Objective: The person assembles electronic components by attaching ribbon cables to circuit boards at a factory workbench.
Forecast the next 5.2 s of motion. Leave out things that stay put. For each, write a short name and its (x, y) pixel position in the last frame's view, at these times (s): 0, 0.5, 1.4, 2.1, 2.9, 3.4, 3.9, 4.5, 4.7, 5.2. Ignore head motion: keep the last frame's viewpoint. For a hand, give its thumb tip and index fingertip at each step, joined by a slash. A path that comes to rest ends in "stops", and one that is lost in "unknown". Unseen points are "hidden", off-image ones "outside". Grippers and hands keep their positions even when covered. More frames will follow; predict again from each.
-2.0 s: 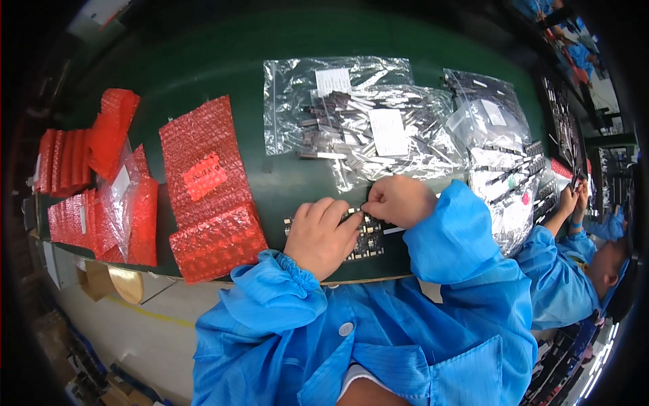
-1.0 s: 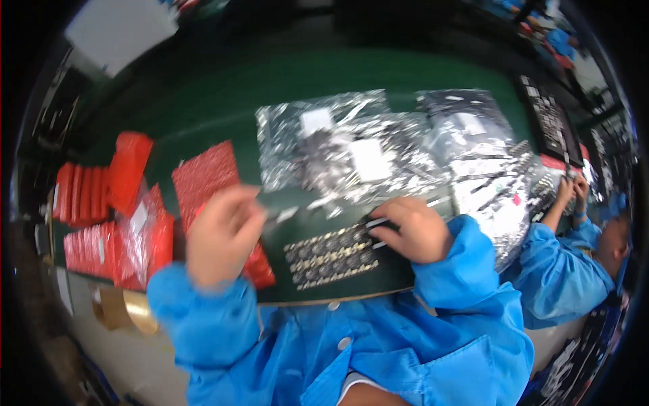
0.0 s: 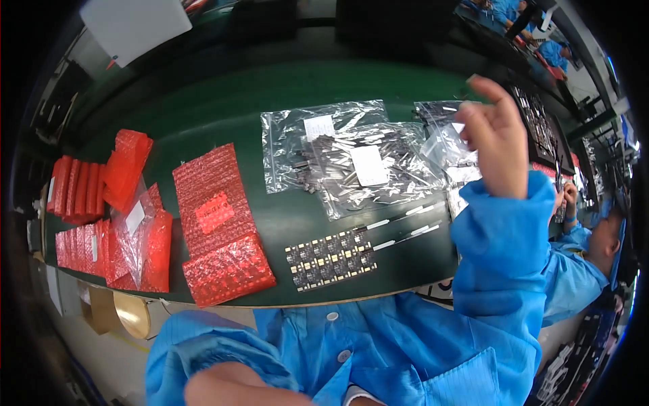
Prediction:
black and white ribbon cable: (366, 225) (390, 193) (349, 236) (350, 237) (349, 236) (350, 234) (397, 218) stops
black and white ribbon cable: hidden hidden hidden hidden hidden hidden hidden (315, 170) (286, 169) (347, 257)
left hand: outside (332, 278)/(338, 263) (336, 259)/(339, 244) (337, 261)/(340, 246) (338, 260)/(340, 245) (337, 259)/(340, 244) (303, 184)/(296, 168) (284, 173)/(279, 163) (232, 179)/(235, 169) (331, 269)/(336, 256)
right hand: (463, 105)/(468, 85) (390, 199)/(387, 195) (347, 235)/(353, 235) (346, 238)/(354, 234) (347, 238)/(353, 236) (346, 238)/(352, 236) (374, 228)/(374, 215) (380, 222)/(381, 217) (381, 221)/(382, 217) (356, 265)/(350, 238)

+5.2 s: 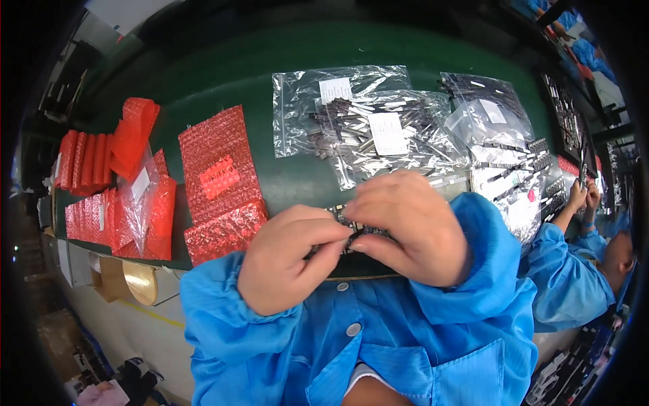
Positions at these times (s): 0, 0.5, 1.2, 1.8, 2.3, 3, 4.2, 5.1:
black circuit board panel: (343, 225) (342, 229) (340, 227) (340, 228) (341, 228) (338, 228) (330, 216) (330, 216)
black and white ribbon cable: (354, 233) (380, 209) (373, 222) (371, 224) (371, 226) (367, 228) (414, 204) (414, 204)
red bubble-wrap pack of boards: (225, 233) (225, 233) (225, 233) (225, 233) (225, 233) (225, 233) (224, 234) (187, 217)
left hand: (335, 245)/(341, 231) (340, 243)/(341, 227) (347, 246)/(349, 231) (346, 246)/(351, 234) (345, 249)/(356, 236) (345, 249)/(353, 237) (276, 267)/(277, 245) (281, 187)/(276, 167)
right hand: (364, 243)/(358, 211) (375, 217)/(376, 209) (368, 229)/(375, 226) (368, 229)/(373, 227) (367, 229)/(373, 225) (367, 231)/(374, 226) (376, 242)/(374, 225) (355, 252)/(352, 245)

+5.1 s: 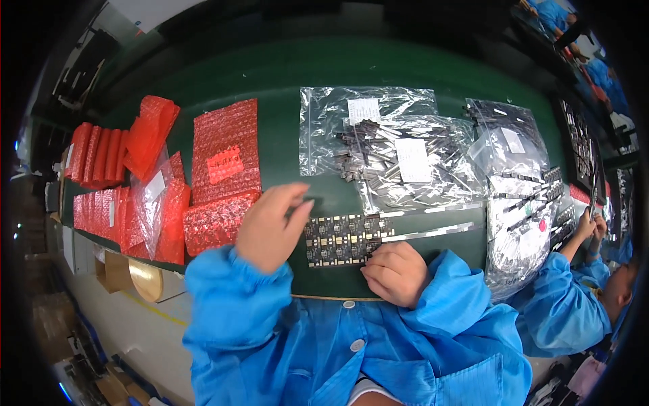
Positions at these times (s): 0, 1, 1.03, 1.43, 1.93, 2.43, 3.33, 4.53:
black and white ribbon cable: hidden (338, 149) (341, 150) (296, 189) (308, 201) (268, 185) (385, 226) (360, 222)
left hand: (300, 208)/(296, 188) (324, 154)/(316, 137) (321, 155)/(316, 138) (231, 193)/(231, 174) (257, 198)/(254, 179) (225, 193)/(222, 171) (341, 264)/(344, 248) (343, 257)/(344, 239)
right hand: (369, 275)/(367, 269) (365, 272)/(365, 266) (366, 271)/(366, 265) (366, 266)/(367, 261) (365, 212)/(353, 188) (362, 190)/(360, 165) (392, 235)/(389, 224) (359, 229)/(365, 225)

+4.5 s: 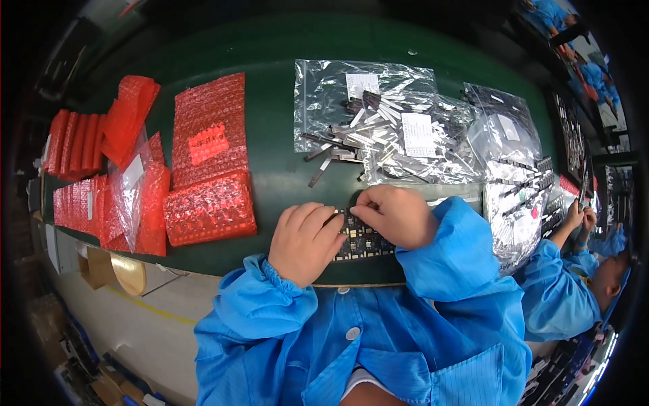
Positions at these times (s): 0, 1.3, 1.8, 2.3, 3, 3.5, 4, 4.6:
black and white ribbon cable: (357, 203) (357, 202) (355, 205) (419, 204) stops
black and white ribbon cable: hidden hidden hidden hidden (273, 172) (348, 235) (375, 226) (372, 231)
left hand: (339, 240)/(341, 221) (338, 236)/(344, 219) (338, 235)/(344, 219) (320, 193)/(317, 176) (236, 238)/(211, 196) (341, 248)/(342, 230) (336, 262)/(338, 245) (344, 258)/(347, 241)
right hand: (356, 211)/(363, 207) (353, 213)/(362, 211) (353, 213)/(361, 211) (378, 205)/(383, 188) (375, 198)/(375, 167) (358, 258)/(353, 235) (367, 231)/(370, 224) (361, 234)/(369, 231)

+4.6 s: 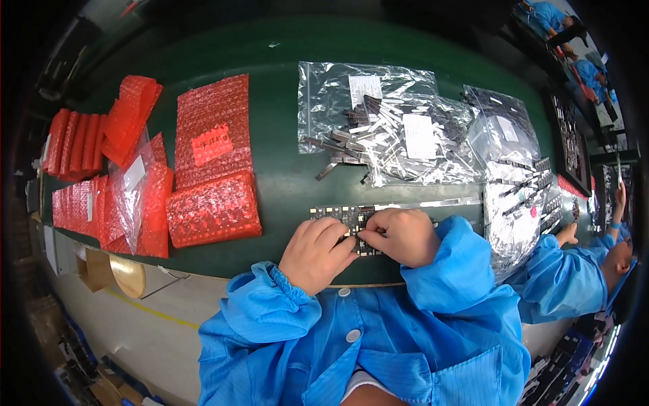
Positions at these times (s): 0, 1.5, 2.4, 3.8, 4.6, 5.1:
black and white ribbon cable: (374, 231) (363, 235) (404, 227) hidden hidden hidden
black and white ribbon cable: hidden hidden (332, 165) (350, 200) (352, 197) (353, 195)
left hand: (348, 259)/(351, 241) (345, 256)/(351, 240) (303, 193)/(301, 174) (333, 230)/(334, 218) stops
right hand: (364, 235)/(372, 232) (362, 234)/(371, 230) (381, 186)/(378, 152) (344, 212)/(351, 207) stops

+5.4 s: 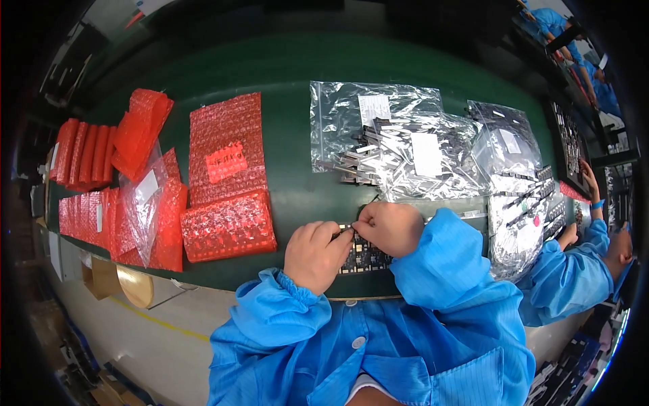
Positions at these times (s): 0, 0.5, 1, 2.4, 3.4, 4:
black and white ribbon cable: (365, 211) (364, 212) (440, 211) hidden hidden hidden
black and white ribbon cable: hidden hidden hidden (349, 235) (350, 214) (350, 213)
left hand: (345, 246)/(349, 233) (344, 247)/(349, 233) (316, 170)/(309, 148) (339, 231)/(335, 211) (339, 252)/(337, 234) unknown
right hand: (355, 226)/(362, 224) (355, 225)/(364, 224) (374, 228)/(373, 204) (358, 242)/(357, 229) (346, 225)/(354, 220) (346, 224)/(353, 222)

